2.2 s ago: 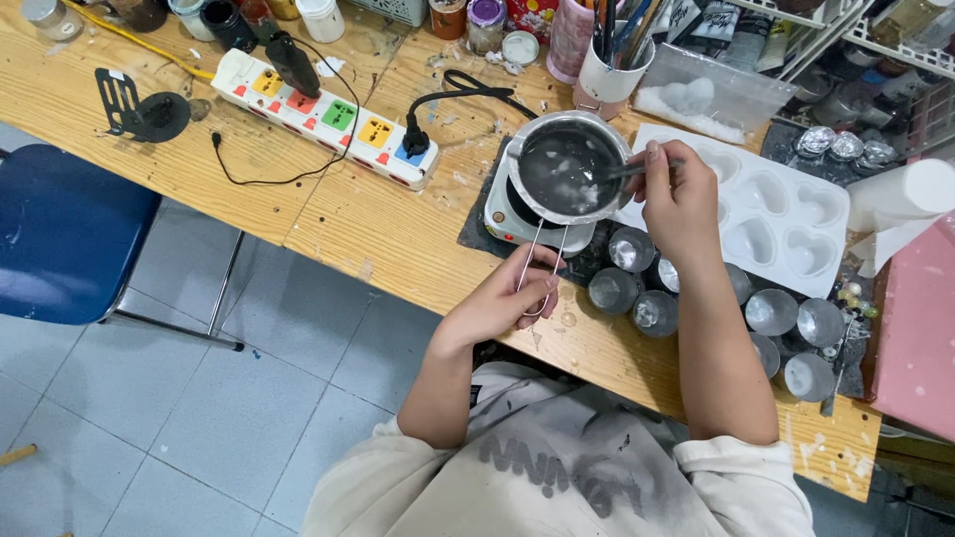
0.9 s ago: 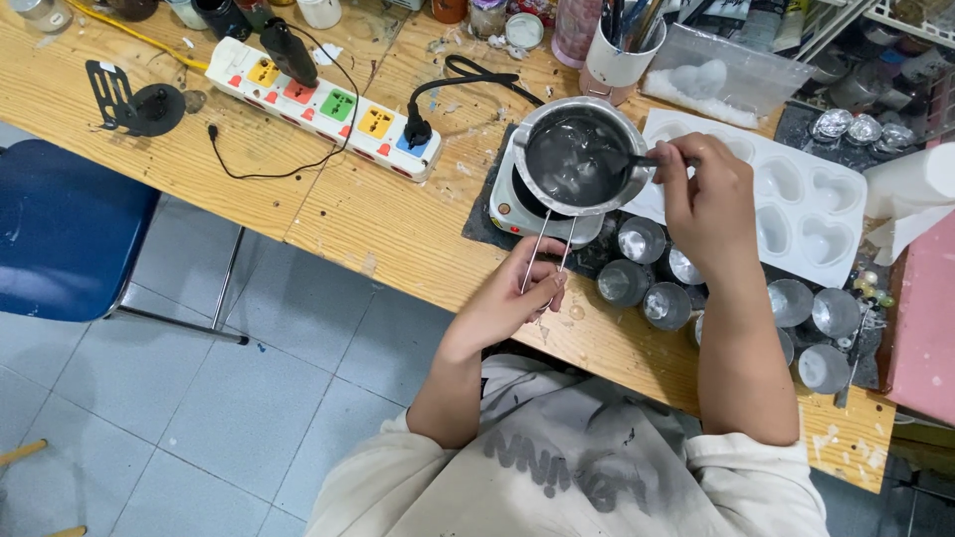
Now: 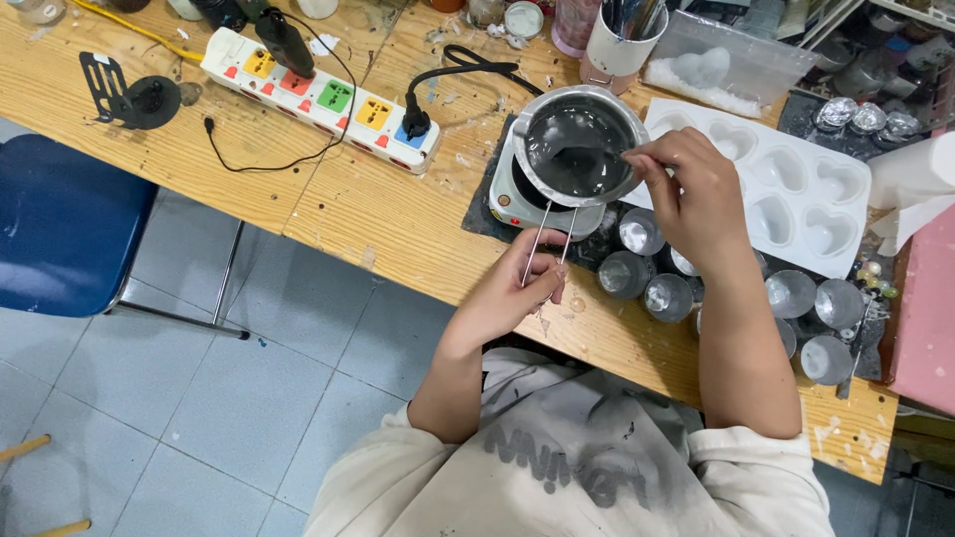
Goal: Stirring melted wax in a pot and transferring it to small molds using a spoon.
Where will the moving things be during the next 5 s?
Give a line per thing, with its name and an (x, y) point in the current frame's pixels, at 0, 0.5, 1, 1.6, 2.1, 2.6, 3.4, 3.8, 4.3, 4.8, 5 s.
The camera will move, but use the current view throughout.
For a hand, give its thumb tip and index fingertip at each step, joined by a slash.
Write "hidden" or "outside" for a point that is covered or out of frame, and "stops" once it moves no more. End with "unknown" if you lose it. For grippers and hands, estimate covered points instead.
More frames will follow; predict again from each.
metal spoon: (627, 158) (622, 149) (638, 154) (639, 157) (631, 155) (639, 160) (646, 132) (642, 163) (651, 153) (649, 135) (646, 169)
right hand: (635, 157)/(632, 157) (634, 142)/(624, 145) (664, 130)/(650, 147) (654, 139)/(651, 155) (649, 147)/(644, 153) (663, 133)/(646, 152) (672, 137)/(673, 142) (671, 134)/(651, 149) (707, 120)/(682, 142) (673, 143)/(674, 154) (663, 152)/(663, 169)

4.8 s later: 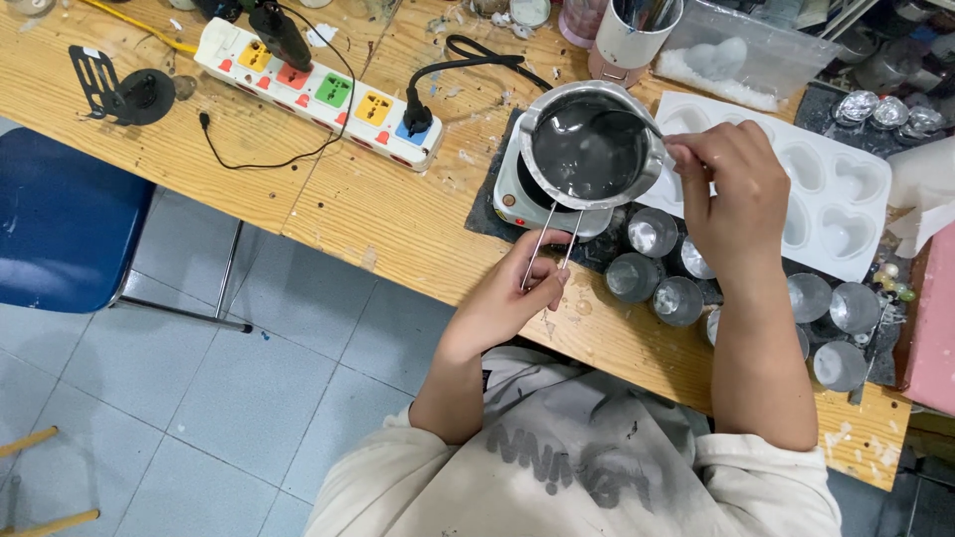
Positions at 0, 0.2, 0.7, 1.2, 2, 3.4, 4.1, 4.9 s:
metal spoon: (652, 131) (649, 166) (642, 157) (655, 145) (657, 160) (637, 172) (636, 159) (631, 167)
right hand: (676, 140)/(677, 152) (666, 149)/(666, 166) (693, 126)/(664, 152) (692, 141)/(684, 153) (699, 124)/(676, 147) (643, 180)/(651, 177) (646, 165)/(649, 161) (658, 161)/(649, 165)

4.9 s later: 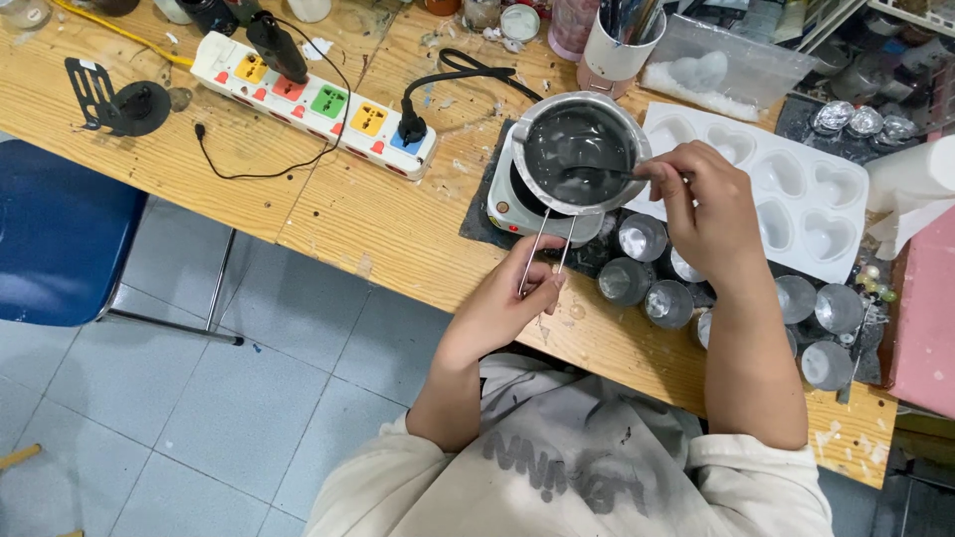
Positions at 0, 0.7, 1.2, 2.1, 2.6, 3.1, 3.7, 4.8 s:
metal spoon: (627, 173) (640, 152) (646, 158) (639, 173) (639, 162) (626, 167) (649, 153) (643, 179)
right hand: (653, 167)/(644, 171) (669, 148)/(662, 155) (701, 128)/(673, 151) (671, 147)/(648, 167) (700, 132)/(668, 155) (676, 148)/(653, 160) (679, 146)/(666, 158) (694, 148)/(664, 172)

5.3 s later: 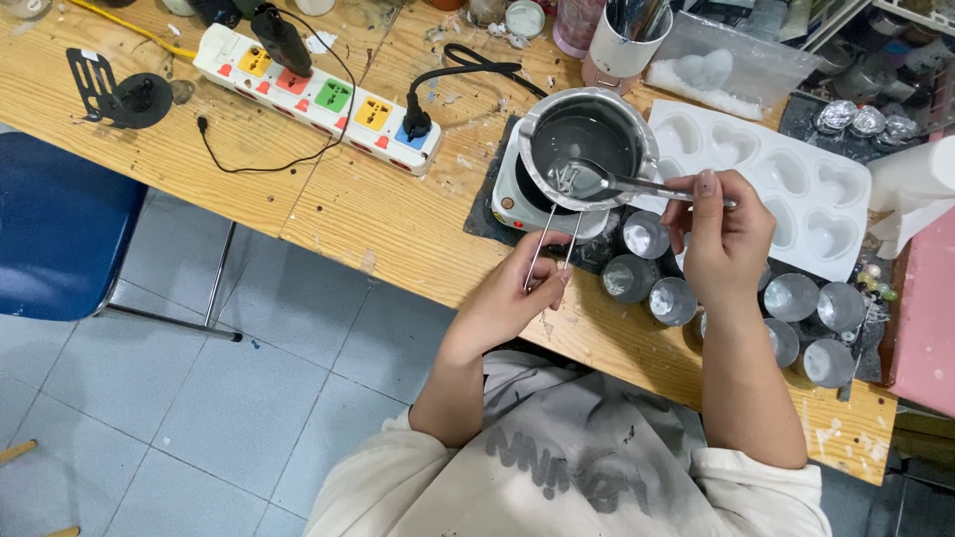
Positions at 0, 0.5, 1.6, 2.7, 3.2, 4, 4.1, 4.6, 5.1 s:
metal spoon: (643, 186) (641, 202) (636, 186) (650, 182) (640, 196) (633, 206) (633, 206) (638, 185) (643, 186)
right hand: (704, 176)/(677, 188) (696, 206)/(668, 210) (682, 164)/(656, 182) (714, 161)/(680, 176) (701, 197)/(673, 205) (687, 216)/(662, 220) (685, 217)/(662, 219) (679, 161)/(655, 181) (707, 166)/(673, 184)

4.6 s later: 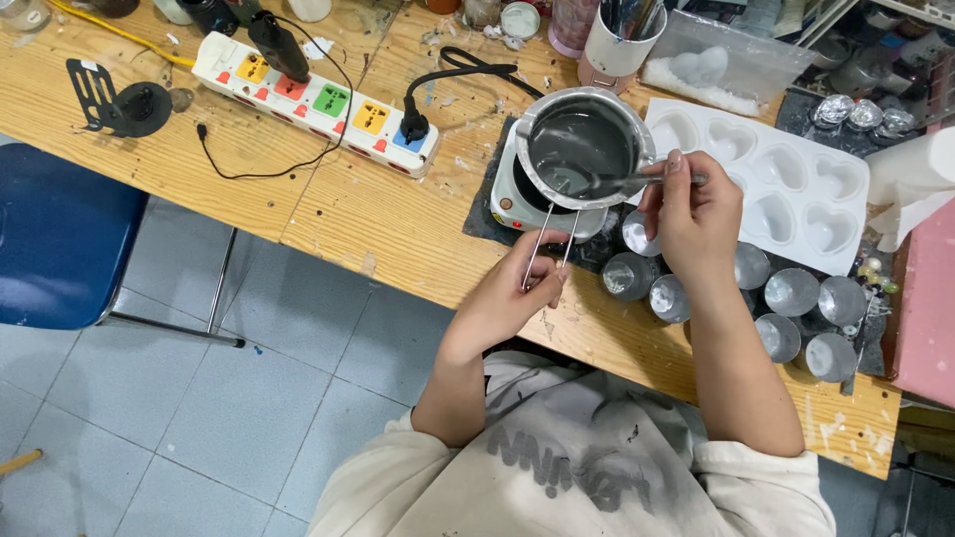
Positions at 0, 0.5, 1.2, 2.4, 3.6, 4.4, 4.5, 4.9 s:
metal spoon: (633, 182) (637, 183) (634, 199) (628, 208) (896, 253) (871, 261) (799, 227) (638, 166)
left hand: (567, 275)/(567, 241) (568, 276)/(568, 241) (565, 278)/(568, 242) (567, 276)/(567, 242) (545, 231)/(583, 249) (546, 235)/(593, 257) stops
right hand: (672, 157)/(649, 177) (700, 161)/(667, 181) (695, 207)/(668, 214) (678, 223)/(663, 222) outside/(938, 281) outside/(917, 319) (903, 277)/(856, 277) (656, 166)/(653, 175)

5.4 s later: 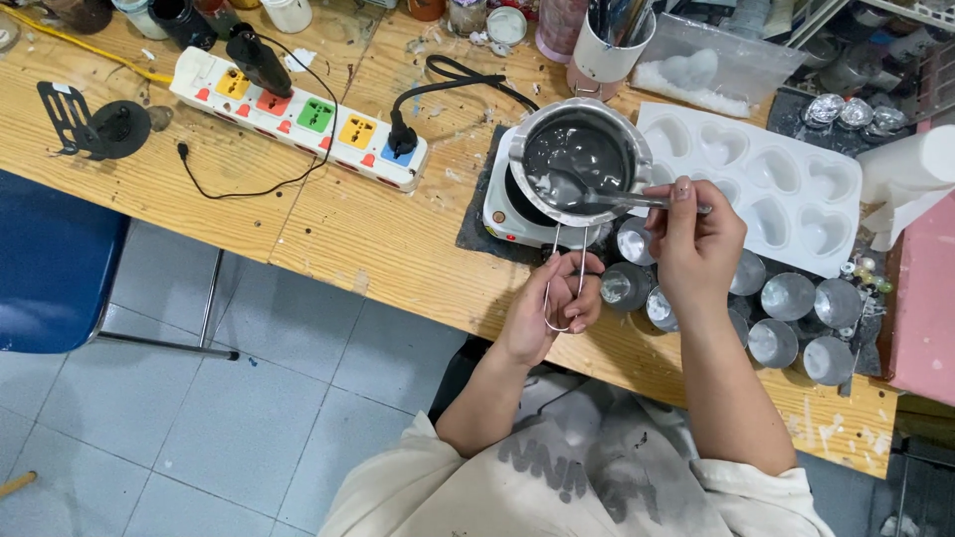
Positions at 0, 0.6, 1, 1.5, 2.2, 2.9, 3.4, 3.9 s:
metal spoon: (627, 198) (636, 192) (625, 196) (623, 190) (636, 188) (634, 177) (612, 202) (615, 204)
left hand: (552, 250)/(600, 273) (551, 251)/(598, 273) (553, 252)/(600, 272) (544, 251)/(594, 271) (524, 258)/(574, 257) (539, 269)/(562, 256) stops
right hand: (683, 182)/(650, 196) (666, 179)/(652, 192) (682, 179)/(650, 194) (674, 188)/(651, 191) (658, 183)/(649, 190) (659, 182)/(650, 183) (647, 185)/(623, 195) (659, 198)/(637, 204)

